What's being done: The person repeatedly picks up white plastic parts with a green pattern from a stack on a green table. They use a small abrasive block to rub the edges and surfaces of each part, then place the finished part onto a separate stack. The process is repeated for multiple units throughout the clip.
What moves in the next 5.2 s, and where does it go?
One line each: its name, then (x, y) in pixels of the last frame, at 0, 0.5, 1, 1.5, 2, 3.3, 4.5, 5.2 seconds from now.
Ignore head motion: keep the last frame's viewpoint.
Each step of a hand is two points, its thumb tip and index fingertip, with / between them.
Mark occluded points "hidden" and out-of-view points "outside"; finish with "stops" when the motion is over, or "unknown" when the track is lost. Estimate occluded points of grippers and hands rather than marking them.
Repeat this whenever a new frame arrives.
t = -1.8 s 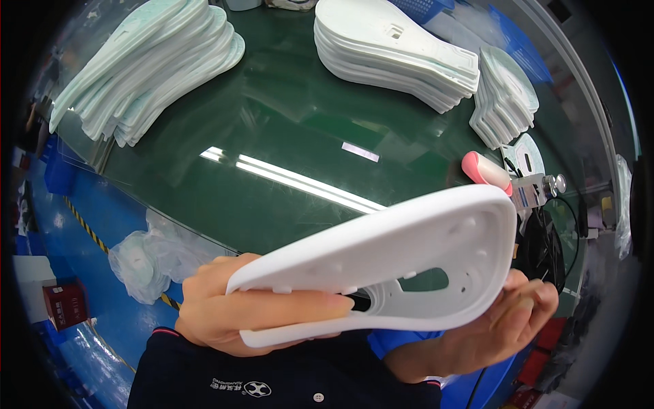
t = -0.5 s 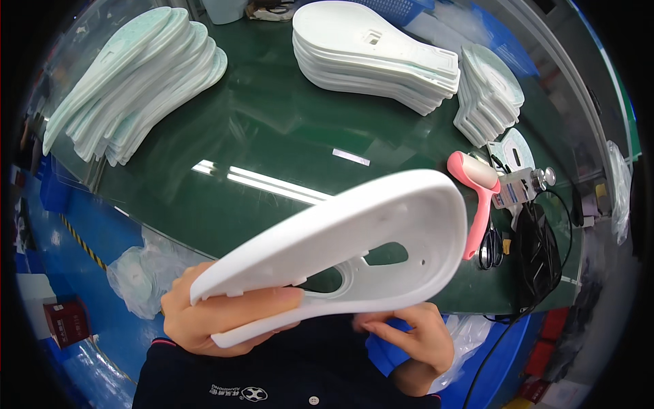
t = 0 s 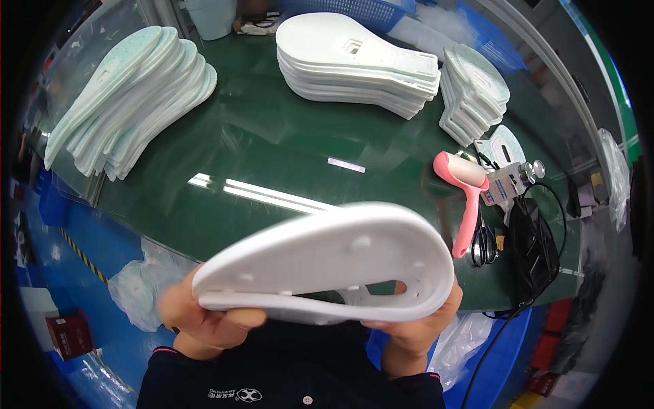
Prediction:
white plastic shell with green pattern: (327, 261) (337, 269) (333, 263) (314, 286) (362, 243) (370, 294) (349, 290) (409, 223)
left hand: (275, 336)/(239, 273) (313, 252)/(316, 232) (285, 267)/(255, 247) (342, 327)/(322, 300) (331, 333)/(283, 210) (340, 306)/(337, 284) (331, 308)/(326, 298) (210, 152)/(270, 149)
right hand: (352, 327)/(396, 249) (361, 300)/(365, 283) (384, 282)/(414, 233) (362, 294)/(413, 247) (450, 290)/(473, 243) (370, 319)/(434, 276) (378, 317)/(385, 295) (539, 187)/(538, 161)

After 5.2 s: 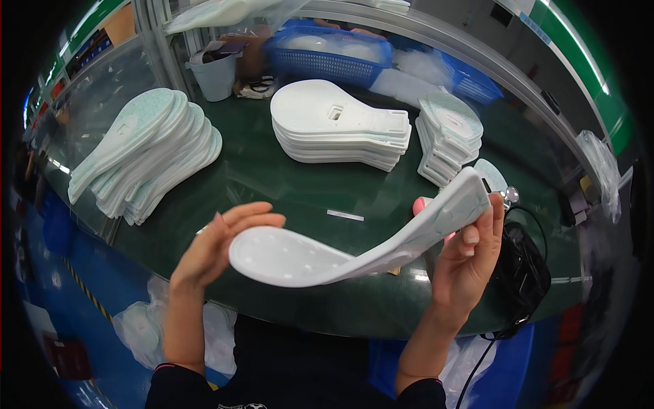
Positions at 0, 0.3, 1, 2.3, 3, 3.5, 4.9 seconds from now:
white plastic shell with green pattern: (363, 258) (387, 223) (331, 108) stops
white plastic shell with green pattern: (123, 131) (123, 131) (123, 131) (126, 125) (277, 195) (372, 235) (345, 270)
left hand: (224, 212)/(269, 209) (305, 315)/(319, 268) (252, 75)/(245, 78) (144, 123)/(141, 113) (227, 200)/(228, 182) (290, 275)/(271, 213) (283, 294)/(269, 252)
right hand: (488, 214)/(487, 191) (510, 177)/(506, 146) (403, 132)/(418, 122) (351, 284)/(342, 263) (303, 328)/(349, 241) (442, 290)/(419, 251) (442, 316)/(441, 270)

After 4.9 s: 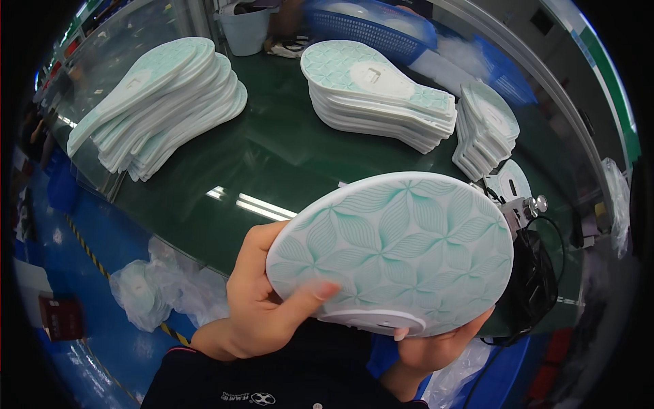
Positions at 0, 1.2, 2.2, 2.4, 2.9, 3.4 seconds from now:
white plastic shell with green pattern: (390, 258) (374, 246) (398, 230) (366, 239) (337, 231) (305, 219)
pink lint roller: (488, 224) (488, 224) (488, 224) (488, 224) (477, 222) (454, 258)
left hand: (319, 281)/(307, 228) (186, 230)/(232, 201) (294, 341)/(293, 261) (225, 325)/(282, 260) (205, 291)/(278, 272) (216, 300)/(278, 265)
right hand: (476, 319)/(470, 268) (459, 312)/(442, 267) (432, 342)/(402, 275) (443, 320)/(418, 258) (473, 249)/(488, 244) (487, 329)/(489, 295)

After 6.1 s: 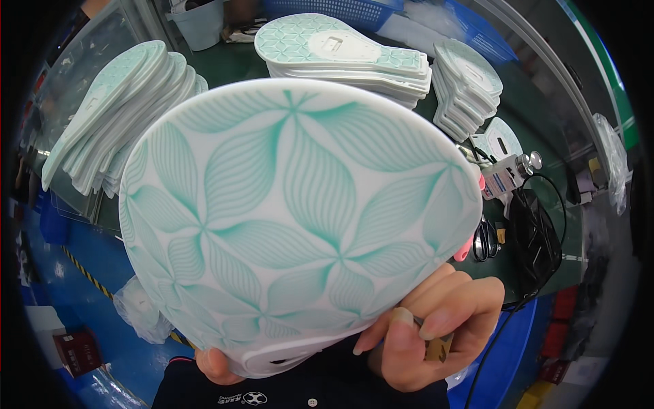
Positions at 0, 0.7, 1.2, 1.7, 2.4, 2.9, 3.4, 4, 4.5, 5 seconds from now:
white plastic shell with green pattern: (291, 225) (294, 227) (296, 229) (297, 208) (311, 301) (347, 269) (358, 276) stops
small tan abrasive pad: (434, 343) (432, 336) (435, 339) (426, 310) (407, 306) (409, 331) (397, 345) (394, 347) (392, 348) (401, 344)
left hand: (172, 328)/(237, 283) (180, 333)/(243, 256) (189, 355)/(230, 237) (208, 356)/(230, 210) (307, 347)/(318, 294) (310, 299)/(316, 268) (300, 316)/(305, 286) (303, 321)/(308, 285) (301, 324)/(312, 287) (306, 321)/(316, 285)
right hand: (371, 325)/(425, 312) (374, 315)/(424, 305) (371, 316)/(421, 306) (401, 302)/(448, 279) (362, 305)/(383, 278) (354, 325)/(397, 308) (359, 323)/(399, 318) unknown

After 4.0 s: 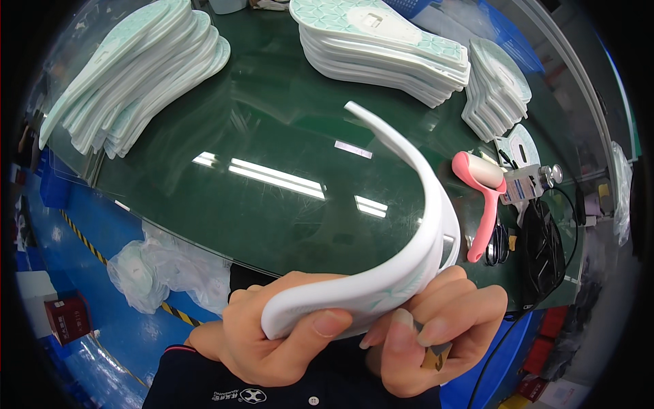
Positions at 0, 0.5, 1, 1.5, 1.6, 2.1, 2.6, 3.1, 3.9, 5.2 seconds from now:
white plastic shell with green pattern: (404, 268) (404, 268) (405, 267) (404, 265) (404, 265) (405, 265) (406, 268) (406, 265) (408, 266) (322, 199)
small tan abrasive pad: (431, 350) (428, 351) (436, 347) (429, 346) (433, 344) (427, 346) (432, 345) (429, 346) (434, 341) (421, 269)
left hand: (334, 317)/(343, 275) (331, 320)/(348, 278) (337, 317)/(352, 275) (334, 318)/(345, 274) (334, 318)/(349, 276) (337, 315)/(352, 275) (341, 330)/(343, 280) (345, 328)/(341, 280) (343, 317)/(352, 282) (256, 193)/(280, 158)

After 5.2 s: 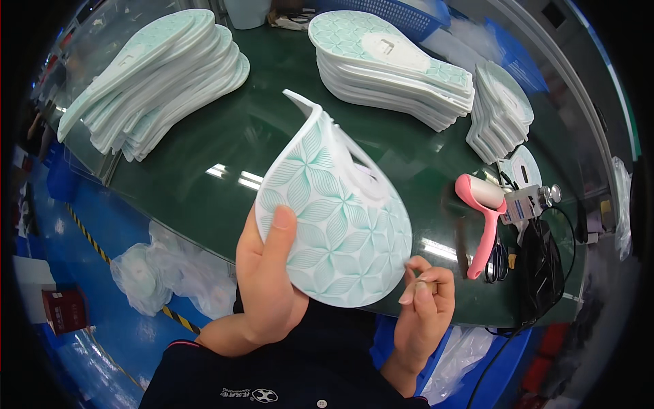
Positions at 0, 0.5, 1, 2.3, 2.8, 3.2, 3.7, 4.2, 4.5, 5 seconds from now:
white plastic shell with green pattern: (335, 215) (388, 240) (395, 239) (393, 243) (393, 242) (394, 241) (392, 243) (394, 245) (396, 246) (395, 256)
small tan abrasive pad: (422, 281) (467, 268) (459, 344) (431, 345) (432, 340) (431, 341) (430, 340) (431, 341) (434, 342) hidden
left hand: (278, 206)/(299, 176) (344, 275)/(351, 239) (375, 293)/(375, 257) (377, 326)/(381, 295) (380, 324)/(381, 295) (378, 326)/(377, 300) (379, 326)/(378, 300) (377, 326)/(378, 301) (382, 327)/(381, 301) (370, 311)/(365, 271)
right hand: (419, 286)/(424, 275) (464, 271)/(470, 260) (420, 334)/(469, 314) (397, 333)/(435, 332) (391, 317)/(432, 314) (396, 326)/(432, 325) (391, 320)/(431, 318) (393, 318)/(432, 319) (394, 317)/(437, 315) (527, 301)/(520, 294)

